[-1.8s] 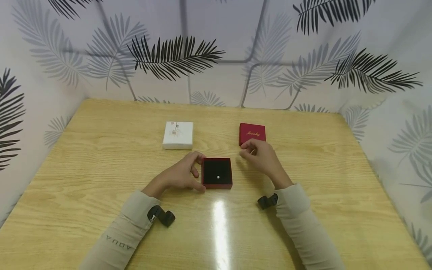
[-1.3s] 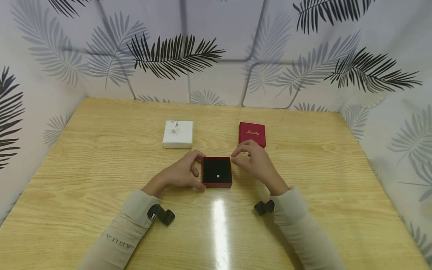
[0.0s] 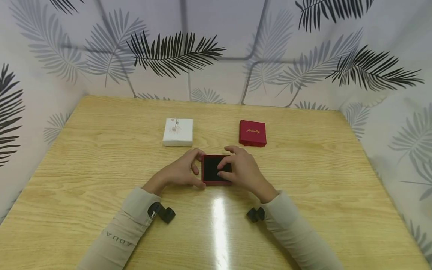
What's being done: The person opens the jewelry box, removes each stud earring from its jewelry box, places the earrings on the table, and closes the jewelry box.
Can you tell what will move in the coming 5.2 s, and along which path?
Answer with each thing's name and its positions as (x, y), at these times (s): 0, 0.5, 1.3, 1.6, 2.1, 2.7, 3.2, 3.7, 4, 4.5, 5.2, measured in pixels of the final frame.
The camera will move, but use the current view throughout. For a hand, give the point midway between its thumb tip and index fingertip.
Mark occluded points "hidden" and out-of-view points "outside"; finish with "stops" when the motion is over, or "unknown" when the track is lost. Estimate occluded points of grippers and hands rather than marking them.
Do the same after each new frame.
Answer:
small stud earring: (218, 175) (218, 174) (218, 174) (219, 171) (225, 162) (236, 154) (244, 150) (248, 148) stops
right hand: (220, 170) (220, 172) (220, 171) (221, 169) (227, 162) (237, 153) (243, 150) (248, 147) (250, 147) stops

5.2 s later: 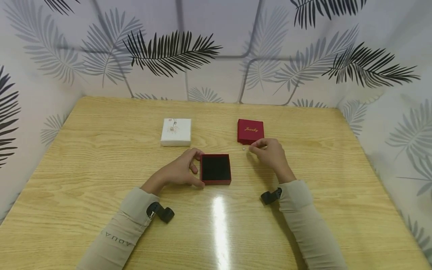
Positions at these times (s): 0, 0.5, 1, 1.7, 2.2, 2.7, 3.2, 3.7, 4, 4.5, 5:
right hand: (249, 147) (249, 148) (250, 148) (250, 149) (251, 148) (254, 144) (254, 139) (254, 133) (252, 133) (250, 129) (246, 130)

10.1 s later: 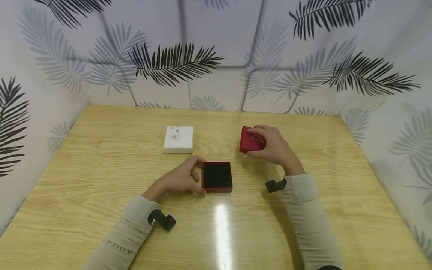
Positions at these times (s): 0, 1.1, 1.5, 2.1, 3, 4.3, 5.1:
red jewelry box lid with gold lettering: (252, 140) (247, 143) (245, 144) (241, 147) (234, 152) (228, 159) (221, 165)
right hand: (247, 142) (241, 145) (239, 145) (235, 148) (229, 153) (222, 160) (216, 165)

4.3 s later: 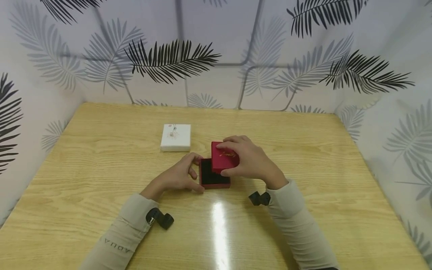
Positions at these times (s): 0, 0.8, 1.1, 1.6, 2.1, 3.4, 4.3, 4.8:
red jewelry box lid with gold lettering: (225, 157) (219, 163) (217, 166) (215, 167) (214, 169) stops
red jewelry box base with black insert: (215, 174) (215, 176) (215, 178) (215, 185) (214, 186) hidden hidden hidden
right hand: (220, 158) (214, 163) (212, 166) (211, 168) (209, 169) stops

